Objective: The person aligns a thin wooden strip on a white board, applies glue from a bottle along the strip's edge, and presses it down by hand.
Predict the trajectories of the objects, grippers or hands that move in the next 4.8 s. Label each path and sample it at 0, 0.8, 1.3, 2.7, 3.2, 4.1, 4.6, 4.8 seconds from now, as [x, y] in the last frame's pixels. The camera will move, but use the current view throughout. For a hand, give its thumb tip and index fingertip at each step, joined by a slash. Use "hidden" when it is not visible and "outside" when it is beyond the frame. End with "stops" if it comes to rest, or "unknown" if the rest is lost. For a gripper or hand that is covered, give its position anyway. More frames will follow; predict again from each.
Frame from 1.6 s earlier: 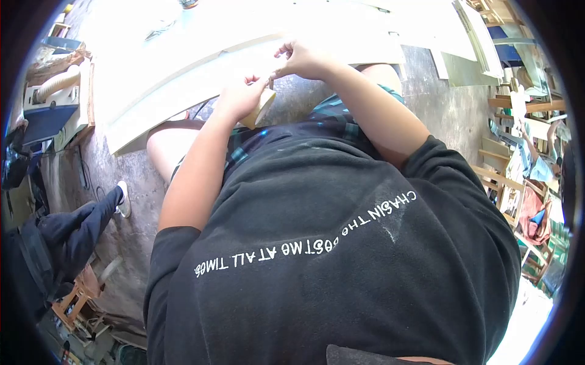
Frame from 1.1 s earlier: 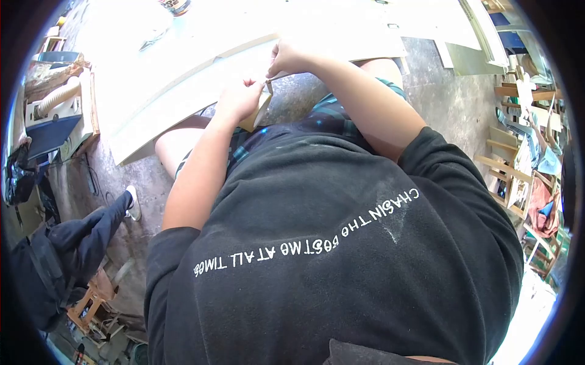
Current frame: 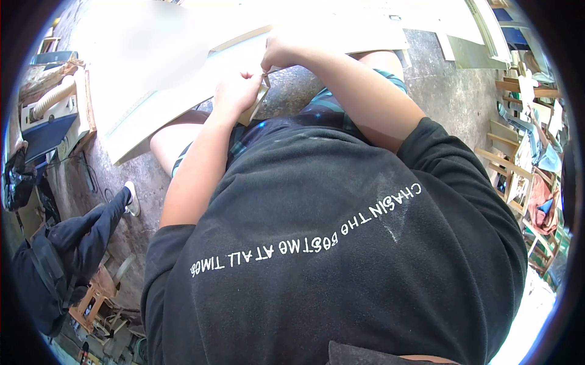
long thin wooden strip: [261, 32] [261, 32] [261, 32] [219, 48] stops
left hand: [260, 76]/[255, 84] [132, 45]/[121, 52] [208, 48]/[203, 48] [191, 46]/[183, 49] [184, 51]/[180, 50] [190, 52]/[185, 52] stops
right hand: [269, 64]/[275, 54] [265, 49]/[270, 44] [254, 42]/[250, 39] [222, 38]/[223, 34] [229, 43]/[228, 39] [231, 41]/[234, 37] [226, 42]/[234, 34] [223, 43]/[235, 28]

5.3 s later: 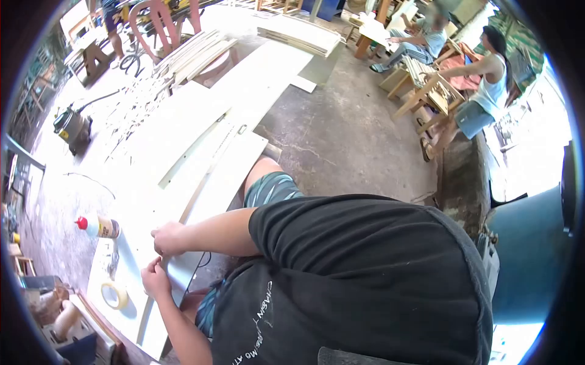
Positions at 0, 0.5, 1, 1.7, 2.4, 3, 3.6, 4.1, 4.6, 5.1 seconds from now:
long thin wooden strip: [201, 187] [201, 181] [199, 183] [203, 181] [210, 166] [211, 170] [211, 170] [211, 171] [206, 174] [209, 170]
right hand: [167, 254]/[165, 253] [165, 258]/[165, 252] [167, 258]/[167, 252] [166, 259]/[165, 251] [169, 261]/[167, 257] [242, 106]/[238, 94] unknown

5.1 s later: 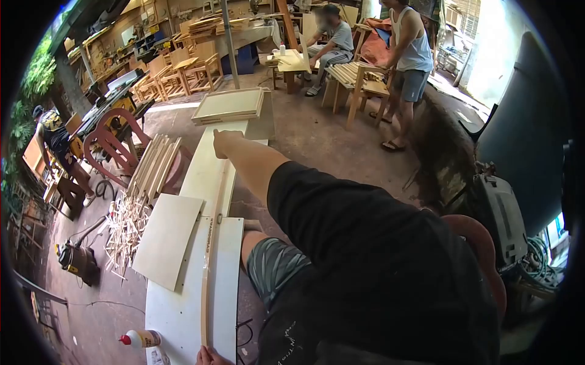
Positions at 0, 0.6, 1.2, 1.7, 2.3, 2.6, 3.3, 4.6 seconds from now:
right hand: [224, 149]/[218, 131] [209, 341]/[207, 340] [209, 341]/[207, 341] [208, 342]/[206, 340] [208, 340]/[207, 339] [208, 343]/[207, 343] [210, 341]/[208, 337] [208, 338]/[206, 336]

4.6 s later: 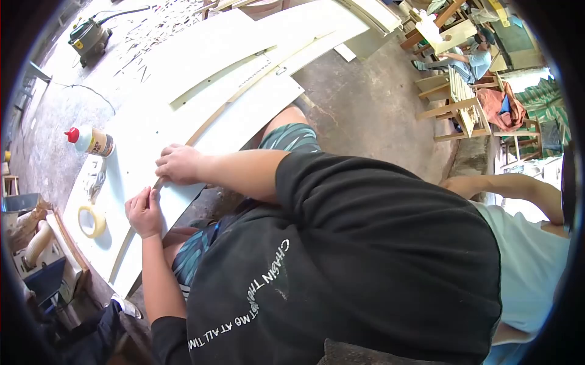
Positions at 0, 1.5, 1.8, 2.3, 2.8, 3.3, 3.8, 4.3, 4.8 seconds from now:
long thin wooden strip: [221, 109] [217, 106] [204, 120] [207, 113] [220, 111] [222, 102] stops
right hand: [166, 180]/[164, 176] [188, 145]/[184, 144] [162, 181]/[158, 173] [158, 184]/[160, 182] [166, 176]/[157, 167] [295, 46]/[290, 34] [312, 36]/[308, 34] [311, 40]/[307, 35] [308, 43]/[303, 38]

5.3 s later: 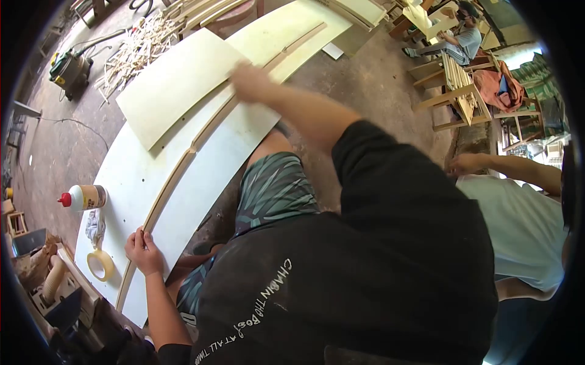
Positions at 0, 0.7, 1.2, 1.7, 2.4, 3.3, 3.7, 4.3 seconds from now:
long thin wooden strip: [194, 150] [181, 174] [167, 184] [176, 171] [152, 305] stops
left hand: [145, 234]/[140, 227] [144, 243]/[136, 238] [146, 239]/[140, 234] [145, 237]/[139, 233] [130, 287]/[124, 253] [130, 293]/[129, 253] [147, 306]/[148, 292] [146, 254]/[160, 261]
right hand: [240, 86]/[240, 84] [158, 202]/[149, 195] [146, 233]/[145, 226] [146, 238]/[140, 224] [109, 267]/[110, 247] [155, 320]/[128, 286] [118, 249]/[114, 232] [85, 219]/[75, 185]

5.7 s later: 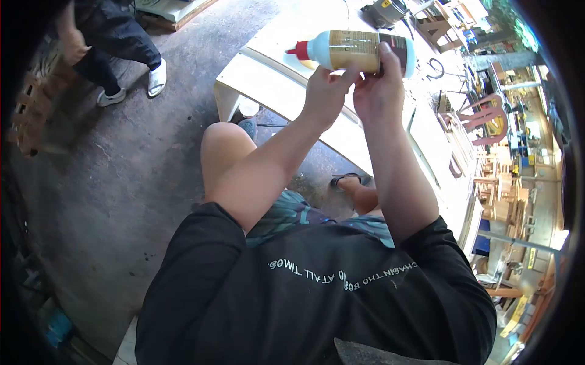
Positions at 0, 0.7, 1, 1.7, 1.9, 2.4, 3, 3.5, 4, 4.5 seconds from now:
glue bottle with red cap: [355, 52] [269, 7] [252, 18] [246, 26] [239, 29] [241, 27] [238, 31] [242, 28] [262, 19] [269, 35]
long thin wooden strip: [351, 114] [325, 88] [325, 96] [329, 100] stops
left hand: [361, 76]/[353, 69] [326, 79]/[321, 75] [313, 82]/[312, 78] [307, 84]/[308, 83] [307, 85]/[307, 84] [305, 84]/[305, 84] [309, 83]/[305, 84] stops
right hand: [388, 45]/[378, 42] outside [250, 8]/[250, 3] [245, 14]/[243, 8] [237, 18]/[234, 8] [238, 14]/[239, 4] [232, 18]/[233, 8] [237, 15]/[239, 4] [259, 27]/[263, 10] [268, 53]/[270, 18]

